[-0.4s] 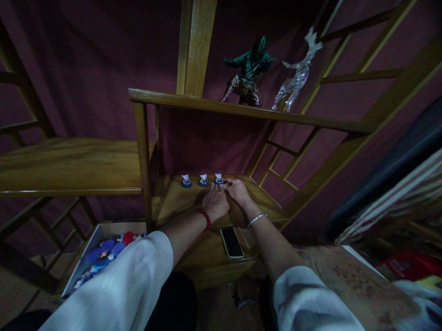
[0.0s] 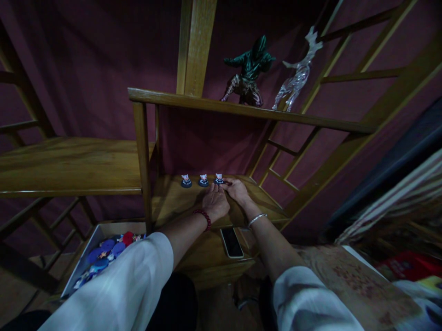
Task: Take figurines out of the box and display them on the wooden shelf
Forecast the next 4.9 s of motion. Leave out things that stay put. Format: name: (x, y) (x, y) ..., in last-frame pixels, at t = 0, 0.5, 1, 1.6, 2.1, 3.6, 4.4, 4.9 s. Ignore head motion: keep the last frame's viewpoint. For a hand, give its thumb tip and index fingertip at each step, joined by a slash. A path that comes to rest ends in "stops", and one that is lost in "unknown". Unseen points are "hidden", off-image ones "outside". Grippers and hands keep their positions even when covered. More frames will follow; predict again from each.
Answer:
left hand: (224, 201)/(222, 187) (224, 200)/(221, 187) (224, 199)/(223, 190) (225, 210)/(225, 198) (218, 223)/(222, 215) (164, 274)/(175, 259) (123, 294)/(135, 281) (111, 298)/(120, 290)
right hand: (220, 185)/(219, 181) (221, 186)/(219, 180) (223, 186)/(223, 180) (224, 191)/(221, 189) (218, 205)/(214, 203) (172, 253)/(167, 248) (136, 272)/(129, 270) (133, 275)/(127, 274)

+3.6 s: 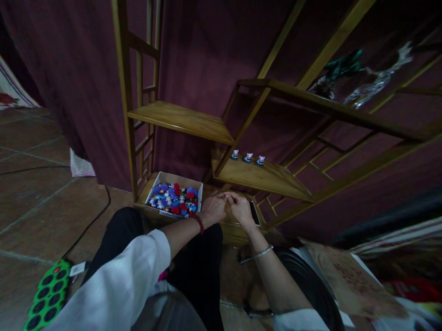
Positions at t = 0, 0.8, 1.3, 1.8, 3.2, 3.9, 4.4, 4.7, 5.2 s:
left hand: (223, 206)/(229, 201) (188, 213)/(193, 210) (177, 214)/(181, 213) (177, 212)/(179, 212) (177, 213)/(180, 214) (178, 211)/(181, 212) stops
right hand: (227, 196)/(222, 194) (194, 205)/(189, 203) (188, 208)/(184, 206) (191, 209)/(187, 205) (188, 208)/(189, 204) (186, 206)/(188, 198) (184, 206)/(183, 199) stops

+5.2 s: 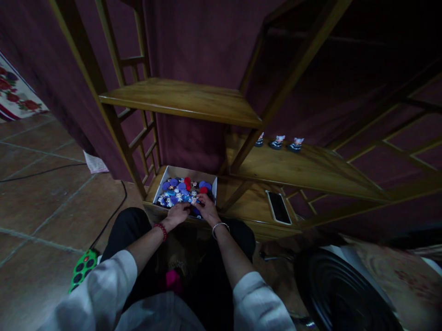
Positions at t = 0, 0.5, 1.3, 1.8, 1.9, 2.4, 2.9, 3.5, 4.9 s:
left hand: (189, 211)/(193, 209) (190, 209)/(194, 208) (191, 208)/(197, 204) (191, 206)/(196, 201) (191, 206)/(195, 199) (191, 203)/(192, 194) (192, 202)/(192, 194) (191, 201)/(192, 195) (190, 203)/(189, 200)

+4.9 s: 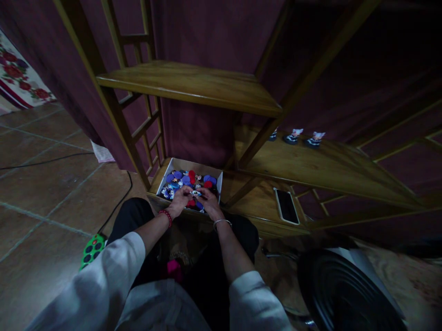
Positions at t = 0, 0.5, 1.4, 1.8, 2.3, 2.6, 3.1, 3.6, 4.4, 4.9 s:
round blue figurine base: hidden hidden hidden hidden hidden (176, 186) (176, 186) (181, 187) (192, 194) (193, 193)
left hand: (193, 196)/(193, 193) (193, 196)/(194, 193) (175, 188)/(176, 184) (177, 187)/(175, 184) (178, 187)/(174, 182) (179, 188)/(175, 182) (177, 189)/(176, 182) (182, 192)/(182, 184) (195, 200)/(194, 188) (195, 199)/(194, 190)

